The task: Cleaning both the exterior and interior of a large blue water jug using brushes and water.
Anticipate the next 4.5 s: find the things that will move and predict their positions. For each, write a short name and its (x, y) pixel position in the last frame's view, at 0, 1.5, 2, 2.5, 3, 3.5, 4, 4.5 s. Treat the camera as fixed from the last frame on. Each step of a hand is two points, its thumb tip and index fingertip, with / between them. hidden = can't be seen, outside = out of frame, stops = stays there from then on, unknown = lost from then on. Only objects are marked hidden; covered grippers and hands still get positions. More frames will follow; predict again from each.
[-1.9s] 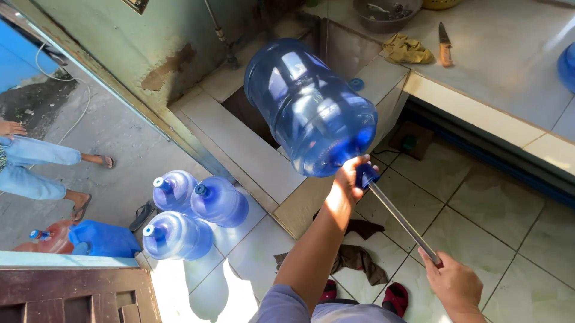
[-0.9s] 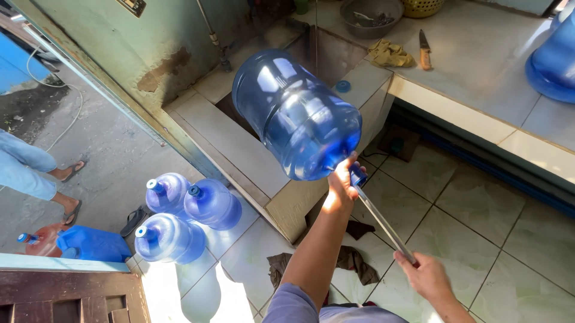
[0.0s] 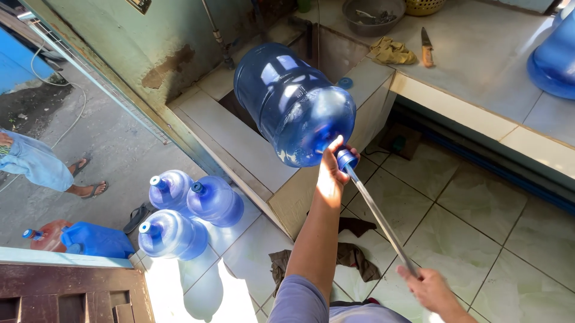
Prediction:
large blue water jug: (295, 106) (283, 99) (287, 104) (285, 103) (288, 98) (299, 101) (302, 97) (285, 103)
long metal-handled bottle brush: (377, 215) (396, 201) (404, 179) (403, 180) (403, 176) (412, 187) (403, 191) (426, 174)
left hand: (339, 137)/(341, 141) (320, 109)/(330, 114) (313, 106)/(325, 113) (319, 110)/(321, 113) (307, 106)/(326, 113) (325, 107)/(340, 117) (314, 110)/(333, 118) (319, 104)/(328, 111)
right hand: (405, 264)/(417, 281) (439, 247)/(455, 257) (458, 225)/(483, 234) (447, 235)/(465, 238) (444, 243)/(466, 247) (468, 244)/(493, 249) (465, 253)/(482, 257) (496, 224)/(517, 230)

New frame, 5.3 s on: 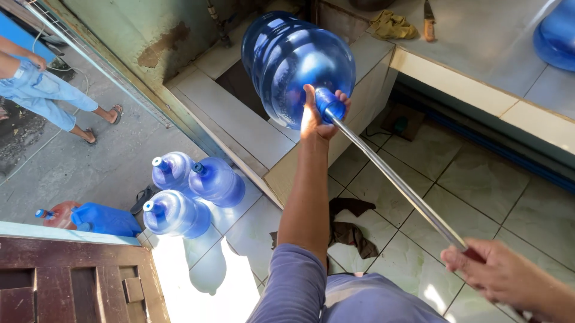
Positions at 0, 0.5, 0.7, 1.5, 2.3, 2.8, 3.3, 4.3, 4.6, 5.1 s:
large blue water jug: (299, 70) (292, 76) (294, 75) (298, 72) (277, 70) (267, 75) (269, 73) (243, 74) (245, 84) (243, 79)
long metal-handled bottle brush: (400, 184) (396, 171) (408, 164) (396, 189) (331, 198) (302, 205) (281, 230) (249, 200) (265, 216) (251, 218)
left hand: (300, 86)/(333, 90) (299, 89)/(329, 91) (298, 90)/(327, 93) (311, 89)/(337, 98) (289, 92)/(313, 102) (281, 98)/(305, 110) (283, 111)/(303, 129) (253, 105)/(270, 124) (257, 111)/(273, 133) (240, 106)/(263, 121)
right hand: (448, 251)/(459, 266) (447, 242)/(452, 245) (469, 221)/(480, 219) (440, 262)/(453, 262) (344, 291)/(353, 294) (320, 298)/(323, 298) (267, 306)/(270, 311) (229, 263)/(230, 267) (254, 288)/(259, 295) (225, 288)/(224, 300)

